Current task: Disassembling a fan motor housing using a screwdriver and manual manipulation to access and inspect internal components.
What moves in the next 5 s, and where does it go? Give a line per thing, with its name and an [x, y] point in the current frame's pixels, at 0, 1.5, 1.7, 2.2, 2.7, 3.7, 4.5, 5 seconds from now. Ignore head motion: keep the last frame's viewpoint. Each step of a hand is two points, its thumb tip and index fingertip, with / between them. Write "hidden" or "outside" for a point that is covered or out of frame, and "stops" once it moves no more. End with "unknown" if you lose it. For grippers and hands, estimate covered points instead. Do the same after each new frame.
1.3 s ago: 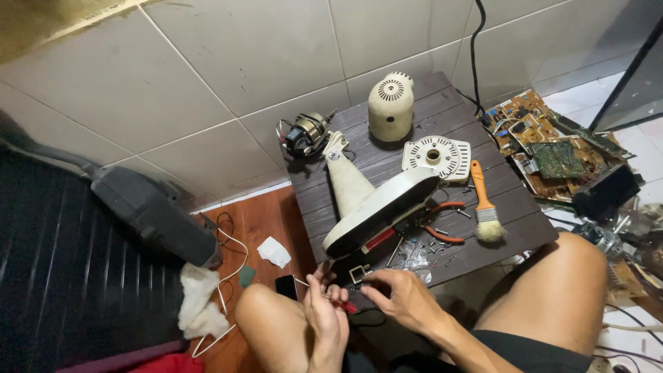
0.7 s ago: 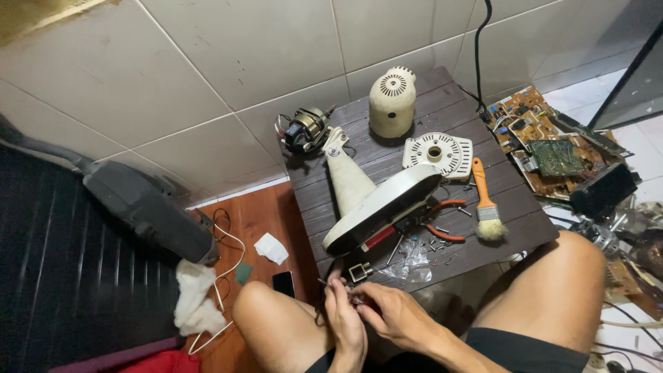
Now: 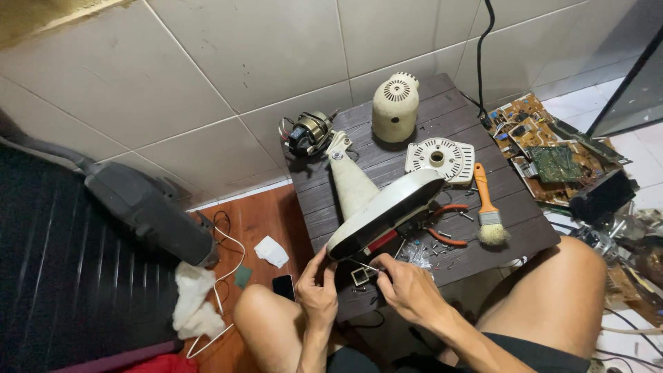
cream plastic fan base with neck: [373, 204] [378, 204] [381, 205] [385, 203] [390, 198] [395, 200] [386, 200] [384, 199]
black oval base cover plate: [390, 218] [393, 219] [396, 220] [403, 216] [411, 212] [419, 214] [406, 216] [401, 218]
red-handled screwdriver: [375, 270] [359, 298] [361, 297] [374, 280] [386, 244] [396, 242] [394, 244] [387, 243]
left hand: [332, 267]/[327, 248] [330, 261]/[330, 245] [333, 258]/[333, 243] [341, 258]/[344, 240] [347, 261]/[346, 231] [355, 256]/[358, 237] [342, 256]/[340, 232] [338, 254]/[339, 233]
right hand: [384, 276]/[377, 266] [356, 294]/[351, 289] [359, 294]/[354, 289] [379, 290]/[374, 287] [365, 245]/[364, 255] [372, 252]/[376, 259] [373, 261]/[384, 266] [369, 262]/[375, 265]

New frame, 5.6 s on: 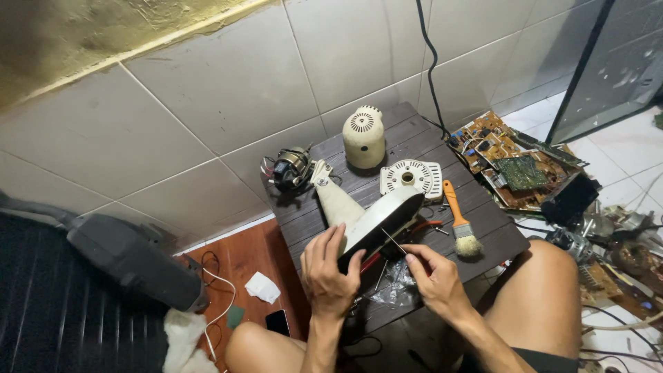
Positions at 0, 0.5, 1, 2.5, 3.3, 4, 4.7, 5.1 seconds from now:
black oval base cover plate: [386, 230] [394, 222] [395, 221] [395, 217] [370, 239] stops
red-handled screwdriver: [403, 251] [402, 250] [406, 249] [393, 231] [410, 251] [414, 255] [404, 276] [381, 273]
left hand: [361, 253]/[342, 224] [362, 243]/[358, 217] [362, 242]/[358, 219] [364, 241]/[359, 218] [397, 243]/[402, 242] [391, 244]/[399, 234] [386, 254]/[387, 245] [387, 272]/[391, 264]
right hand: [409, 261]/[400, 249] [410, 259]/[402, 251] [416, 252]/[399, 250] [411, 257]/[397, 228] [428, 248]/[411, 255] [416, 267]/[416, 259] [379, 231]/[383, 228] [385, 235]/[388, 236]

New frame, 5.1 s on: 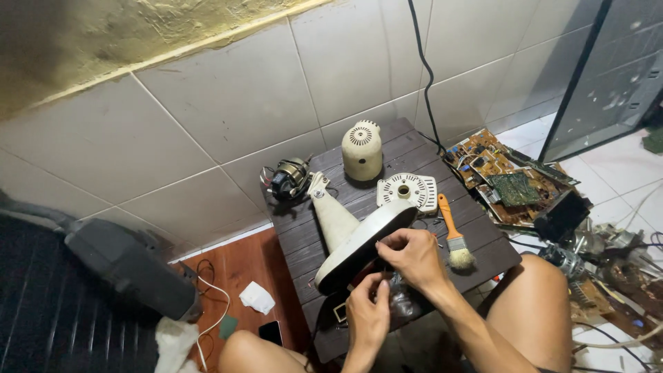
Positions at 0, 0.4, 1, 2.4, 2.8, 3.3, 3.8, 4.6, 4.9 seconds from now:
black oval base cover plate: [366, 251] [366, 251] [366, 251] [376, 254] [395, 262] [404, 281] [445, 286] [438, 188] [426, 182]
red-handled screwdriver: [377, 285] [332, 342] [360, 314] [358, 289] [401, 294] [434, 297] [507, 292] [450, 198] [437, 214]
left hand: [383, 284]/[388, 277] [323, 307]/[331, 303] [325, 309]/[314, 297] [315, 294]/[313, 277] [320, 291]/[316, 273] [311, 288]/[306, 273] [308, 286]/[303, 271] [317, 291]/[318, 271] [316, 289]/[315, 269]
right hand: [382, 248]/[385, 249] [398, 284]/[403, 272] [368, 326]/[357, 312] [346, 296]/[350, 307] [389, 313]/[394, 318] [421, 316]/[421, 323] [499, 319]/[487, 311] [459, 213]/[462, 207] [450, 225]/[448, 209]

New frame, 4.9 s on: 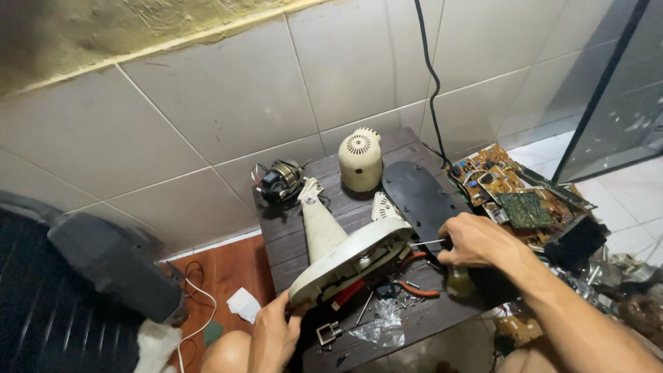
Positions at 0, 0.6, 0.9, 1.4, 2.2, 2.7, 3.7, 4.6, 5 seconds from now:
cream plastic fan base with neck: [343, 254] [342, 257] [350, 247] [332, 225] [337, 233] [330, 236] [333, 241] [344, 242] [343, 241]
black oval base cover plate: [425, 205] [432, 248] stops
red-handled screwdriver: [435, 241] [447, 210] [428, 212] [416, 180] [428, 181] [398, 211] [387, 215] [438, 213] [449, 209]
left hand: [296, 315]/[297, 292] [296, 320]/[295, 288] [292, 299]/[292, 281] [264, 269]/[270, 255] [253, 287]/[267, 272] [258, 292]/[272, 280] [263, 296]/[268, 272] [270, 297]/[273, 274] [270, 297]/[276, 276]
right hand: [447, 255]/[448, 237] [451, 227]/[456, 219] [419, 229]/[408, 212] [409, 192]/[394, 174] [412, 193]/[405, 174] [374, 205]/[372, 195] [370, 204]/[368, 198] [446, 223]/[457, 207] [455, 217]/[469, 203]

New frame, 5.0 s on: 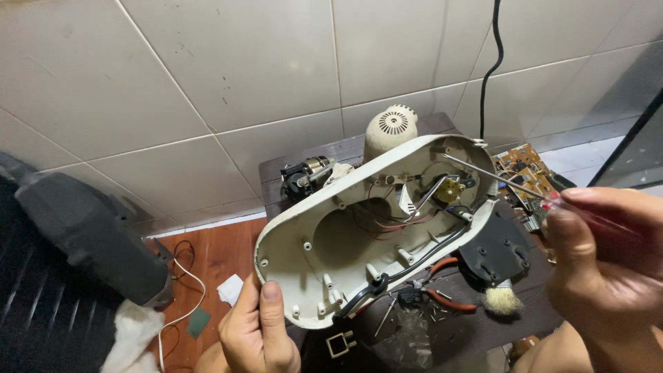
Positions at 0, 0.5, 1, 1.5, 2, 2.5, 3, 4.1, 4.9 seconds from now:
red-handled screwdriver: [546, 200] [520, 207] [469, 214] [457, 201] [451, 187] [448, 189] [452, 184] [445, 181] [439, 186]
right hand: [554, 212]/[583, 194] [529, 217]/[557, 202] [476, 225]/[497, 211] [461, 198]/[486, 202] [460, 193]/[492, 164] [468, 196]/[471, 189] [464, 183]/[477, 154] [452, 198]/[449, 156] [477, 207]/[462, 191]

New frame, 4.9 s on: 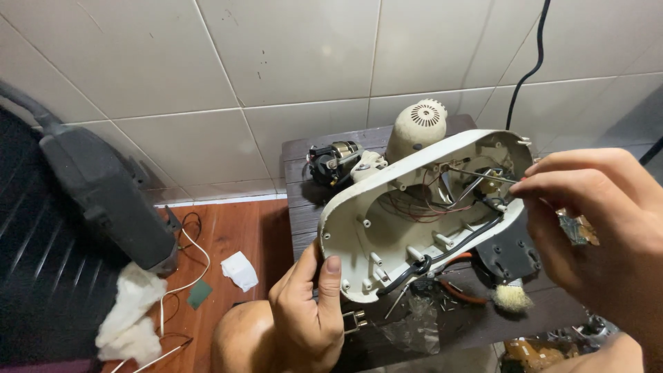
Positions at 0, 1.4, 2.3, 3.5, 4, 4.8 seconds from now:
cream plastic fan base with neck: [420, 212] [420, 216] [423, 218] [429, 225] [421, 223] [421, 225]
red-handled screwdriver: [506, 180] [484, 183] hidden hidden [483, 274] hidden
small metal screw: hidden [453, 172] [475, 264] hidden hidden hidden
right hand: [538, 206]/[530, 187] [460, 181]/[465, 173] [490, 273]/[481, 267] [455, 270]/[455, 255] [522, 229]/[528, 238] [482, 193]/[483, 191]

